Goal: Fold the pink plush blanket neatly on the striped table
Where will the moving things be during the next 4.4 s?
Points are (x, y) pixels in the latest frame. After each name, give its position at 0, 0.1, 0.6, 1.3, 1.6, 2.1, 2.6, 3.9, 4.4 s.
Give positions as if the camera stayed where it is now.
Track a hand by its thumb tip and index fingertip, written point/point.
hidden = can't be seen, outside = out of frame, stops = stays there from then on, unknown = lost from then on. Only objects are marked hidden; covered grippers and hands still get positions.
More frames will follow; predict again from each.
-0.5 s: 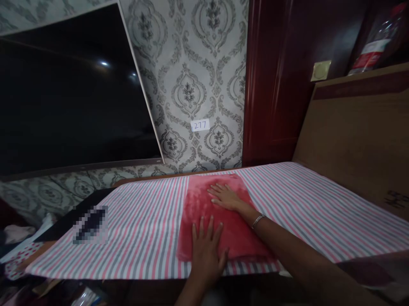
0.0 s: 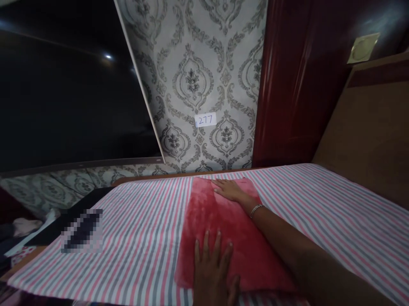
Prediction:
left hand: (229, 271)/(233, 244) (229, 271)/(233, 243) (215, 265)/(214, 238) (214, 262)/(215, 238) (214, 258)/(215, 236) (291, 302)/(288, 272) (287, 299)/(287, 273) (218, 216)/(221, 204) (218, 194)/(219, 184)
right hand: (214, 190)/(212, 181) (214, 189)/(212, 180) (198, 216)/(190, 205) (198, 189)/(195, 181) (222, 197)/(218, 187) (233, 196)/(229, 185) (232, 182)/(232, 177) (209, 258)/(200, 232) (211, 260)/(199, 236)

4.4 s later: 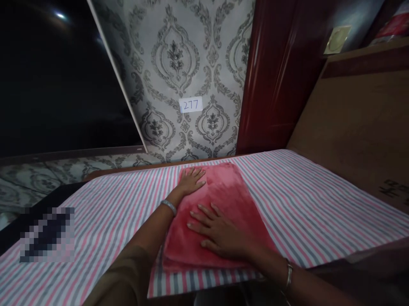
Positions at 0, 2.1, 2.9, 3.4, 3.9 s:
pink plush blanket: (214, 210) (225, 219) (226, 215) (256, 234) (226, 220)
left hand: (204, 182)/(205, 172) (199, 248)/(199, 230) (189, 245)/(189, 229) (179, 223)/(176, 209) (172, 172)/(164, 168)
right hand: (199, 246)/(187, 224) (283, 230)/(280, 209) (243, 256)/(222, 228) outside/(361, 264) (269, 179)/(266, 184)

